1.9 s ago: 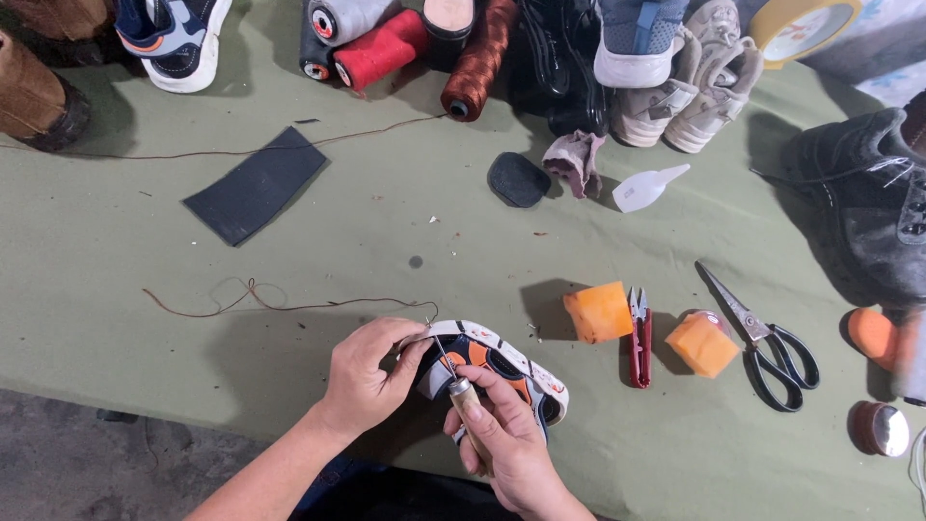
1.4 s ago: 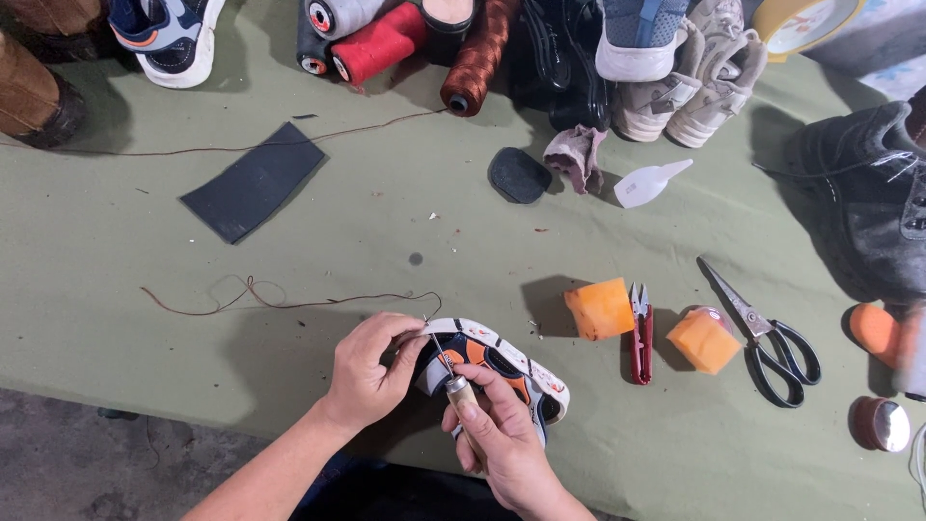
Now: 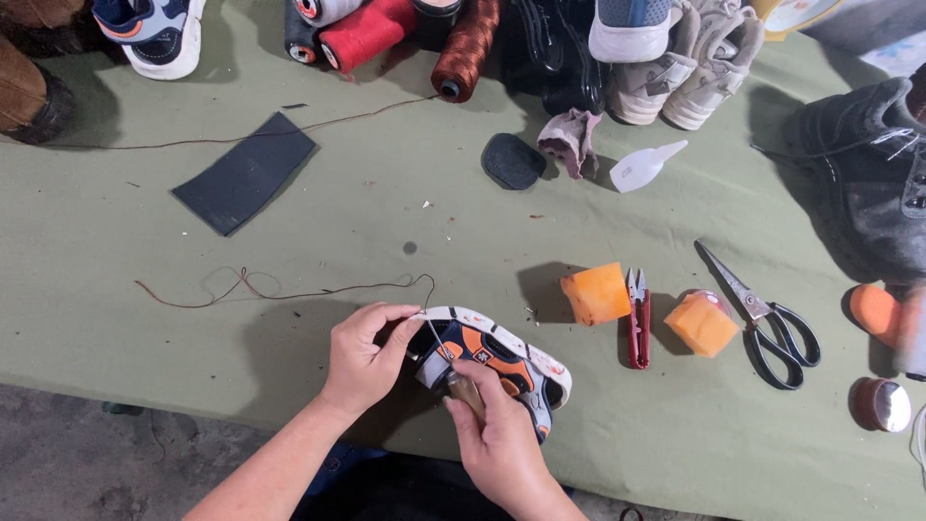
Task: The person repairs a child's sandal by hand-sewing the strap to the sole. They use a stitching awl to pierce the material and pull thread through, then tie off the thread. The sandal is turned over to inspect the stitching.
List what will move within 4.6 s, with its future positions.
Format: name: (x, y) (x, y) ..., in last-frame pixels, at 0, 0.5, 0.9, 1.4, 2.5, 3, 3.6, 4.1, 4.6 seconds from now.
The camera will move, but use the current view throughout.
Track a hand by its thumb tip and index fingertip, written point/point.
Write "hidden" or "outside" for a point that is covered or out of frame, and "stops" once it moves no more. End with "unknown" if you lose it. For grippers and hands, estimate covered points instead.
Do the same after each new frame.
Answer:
navy and orange child's sandal: (489, 357) (487, 358) (489, 361) (465, 344) (465, 359) (439, 348) (434, 365) (420, 358) (452, 376)
wooden-handled stitching awl: (460, 386) (465, 385) (467, 387) (503, 422) (566, 355) (583, 341) stops
length of brown sewing thread: (289, 297) (292, 294) (294, 293) (367, 269) (342, 298) (333, 304) (331, 298) (341, 290) (341, 286)
left hand: (416, 320)/(419, 312) (420, 315)/(423, 313) (425, 317)/(427, 315) (397, 300)/(401, 290) (382, 396)/(371, 353) (385, 385)/(386, 382) (371, 345)/(372, 366) (380, 361)/(384, 373) (373, 351)/(380, 363)
right hand: (453, 402)/(457, 368) (460, 404)/(457, 370) (461, 410)/(463, 373) (503, 442)/(501, 406) (569, 374)/(572, 340) (438, 371)/(438, 331) (429, 336)/(432, 350) (417, 340)/(427, 346) (426, 321)/(399, 318)

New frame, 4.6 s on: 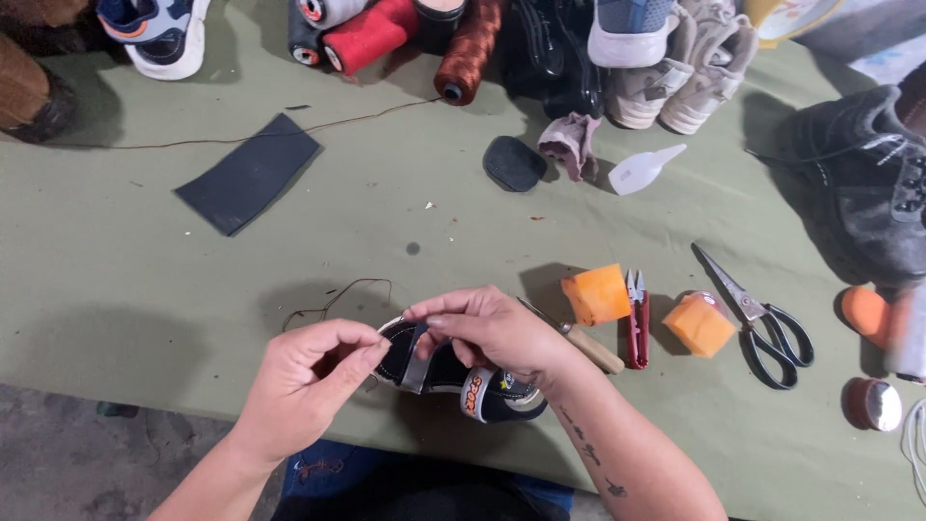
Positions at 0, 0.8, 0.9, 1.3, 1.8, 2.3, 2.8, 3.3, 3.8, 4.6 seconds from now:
navy and orange child's sandal: (456, 376) (451, 385) (453, 385) (465, 381) (468, 387) (452, 384) (467, 391) (462, 400) (455, 382) (449, 357)
length of brown sewing thread: (347, 287) (393, 296) (372, 287) (364, 284) (352, 298) (364, 285) (361, 286) (309, 312) (366, 281) (349, 347)
left hand: (381, 351)/(387, 362) (393, 308)/(401, 304) (362, 304)/(376, 316) (329, 313)/(350, 317) (418, 406)/(380, 364) (365, 391)/(368, 383) (394, 345)/(398, 364) (422, 309)/(423, 316) (367, 324)/(354, 315) (378, 347)/(385, 338)
right hand: (431, 321)/(405, 318) (423, 337)/(414, 344) (426, 343)/(421, 350) (429, 357)/(451, 357) (434, 375)/(450, 364) (436, 371)/(477, 376) (442, 329)/(413, 315) (416, 361)/(398, 345) (430, 353)/(439, 356) (468, 420)/(466, 393)

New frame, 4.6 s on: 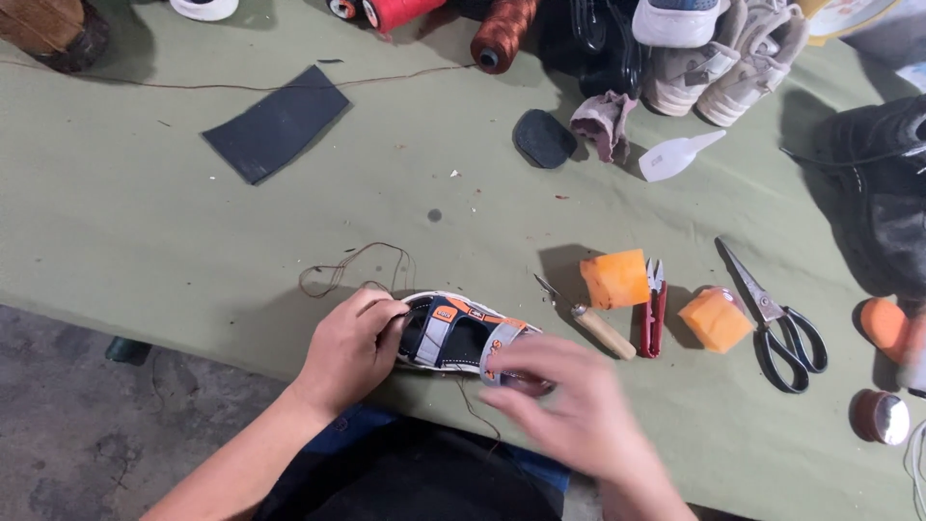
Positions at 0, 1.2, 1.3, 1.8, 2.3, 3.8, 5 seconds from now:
navy and orange child's sandal: (463, 336) (463, 356) (464, 356) (467, 370) (465, 367) (468, 372) (464, 375)
length of brown sewing thread: (362, 250) (362, 250) (362, 250) (330, 281) (423, 315) (338, 217) (345, 226)
left hand: (397, 317)/(404, 309) (418, 368)/(428, 347) (423, 376)/(425, 345) (421, 328)/(411, 354) (400, 285)/(401, 302) (398, 287)/(405, 314) (432, 332)/(414, 364)
right hand: (487, 392)/(486, 366) (442, 384)/(456, 377) (447, 382)/(452, 383) (428, 374)/(430, 374) (427, 370)/(431, 372) (427, 376)/(433, 380) (442, 352)/(445, 353)

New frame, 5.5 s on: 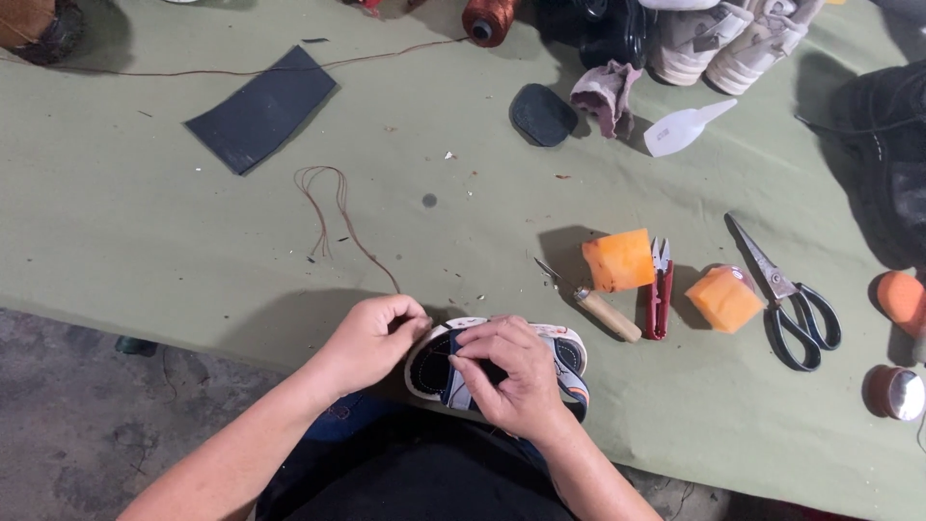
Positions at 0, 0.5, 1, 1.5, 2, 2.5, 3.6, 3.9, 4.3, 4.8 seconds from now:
navy and orange child's sandal: (489, 369) (489, 368) (492, 369) (497, 368) (488, 361) (492, 359) (492, 360) (493, 362) (477, 355) (480, 341)
length of brown sewing thread: (346, 217) (350, 218) (351, 217) (353, 215) (343, 211) (350, 212) (366, 198) (381, 219) (373, 217) (365, 205)
left hand: (426, 319)/(425, 340) (445, 331)/(437, 341) (423, 309)/(421, 327) (425, 306)/(415, 319) (425, 315)/(426, 327) (414, 290)/(418, 298) (417, 267)/(412, 257) (401, 326)/(383, 338) (427, 324)/(420, 341) (422, 296)/(426, 298)
right hand: (455, 356)/(460, 359) (461, 355)/(465, 360) (462, 370)/(474, 379) (469, 364)/(478, 374) (458, 363)/(468, 371) (457, 368)/(471, 380) (464, 369)/(478, 382) (462, 365)/(472, 382) (465, 370)/(459, 377) (473, 368)/(466, 376)

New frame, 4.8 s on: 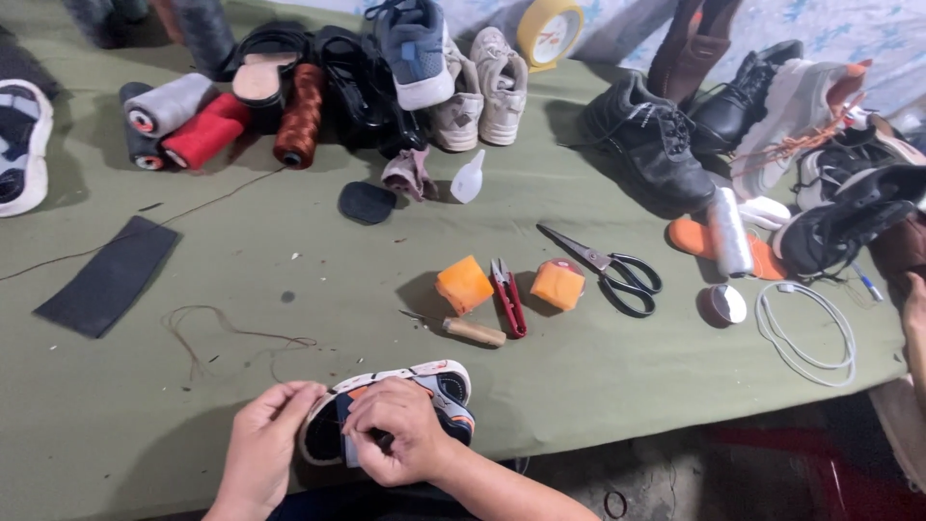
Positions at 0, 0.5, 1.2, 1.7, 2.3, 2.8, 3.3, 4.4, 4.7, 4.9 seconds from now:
navy and orange child's sandal: (385, 410) (389, 408) (408, 419) (399, 420) (402, 397) (414, 411) (379, 402) stops
wooden-handled stitching awl: (462, 330) (462, 330) (462, 330) (462, 330) (475, 322) (499, 371) (514, 416) (381, 427) stops
length of brown sewing thread: (239, 331) (255, 327) (231, 328) (246, 331) (269, 340) stops
left hand: (316, 390)/(321, 391) (315, 400)/(321, 410) (286, 377)/(312, 392) (297, 364)/(312, 365) (293, 425)/(281, 411) (333, 414)/(329, 419) (302, 399)/(311, 388) (311, 404)/(313, 387) (313, 405)/(314, 388) (312, 403)/(318, 396)
right hand: (359, 428)/(355, 437) (361, 423)/(365, 432) (371, 429)/(374, 444) (366, 436)/(366, 443) (479, 336)/(482, 318) (482, 381)/(478, 381) (479, 392)/(475, 426) (379, 446)/(372, 399) stops

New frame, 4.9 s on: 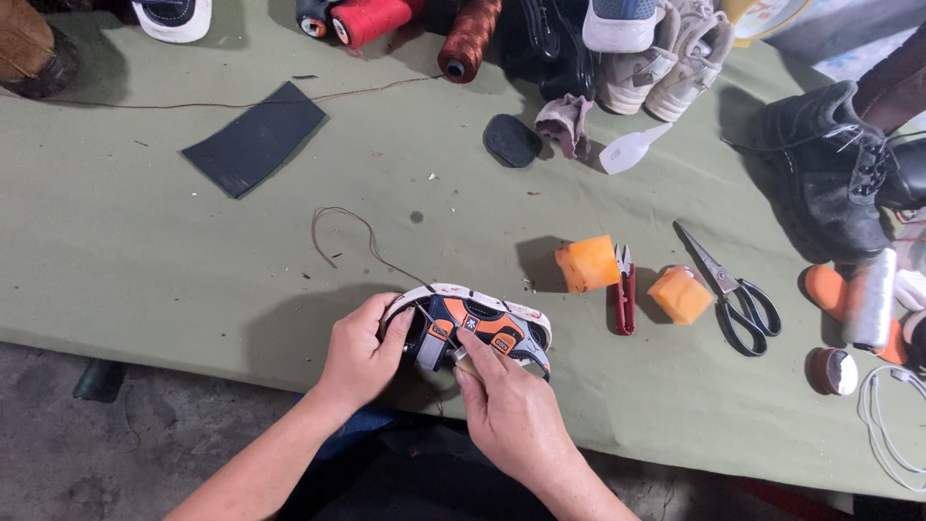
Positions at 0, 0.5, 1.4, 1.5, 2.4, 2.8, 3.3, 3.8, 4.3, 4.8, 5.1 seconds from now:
navy and orange child's sandal: (467, 329) (473, 333) (483, 339) (483, 338) (482, 334) (478, 328) (477, 324) (479, 313) (500, 309) (501, 304) (495, 301)
wooden-handled stitching awl: (462, 357) (464, 347) (463, 345) (464, 346) (455, 350) (453, 350) (462, 351) (463, 337) (477, 325) stops
length of brown sewing thread: (372, 240) (372, 240) (372, 240) (372, 240) (372, 240) (379, 238) (380, 236) (344, 202) (372, 215) stops
left hand: (408, 312)/(410, 307) (411, 325)/(396, 333) (415, 336)/(399, 339) (414, 338)/(398, 341) (411, 334)/(397, 338) (409, 331)/(390, 339) (382, 303)/(385, 311) (429, 256)/(428, 270) (430, 286)/(427, 270) (436, 269)/(440, 261) (432, 265)/(436, 257)
right hand: (463, 373)/(464, 330) (468, 366)/(461, 325) (464, 358)/(446, 335) (468, 358)/(445, 333) (454, 361)/(440, 331) (454, 360)/(441, 328) (461, 360)/(446, 328) (462, 349)/(449, 316) (476, 339)/(471, 313) stops

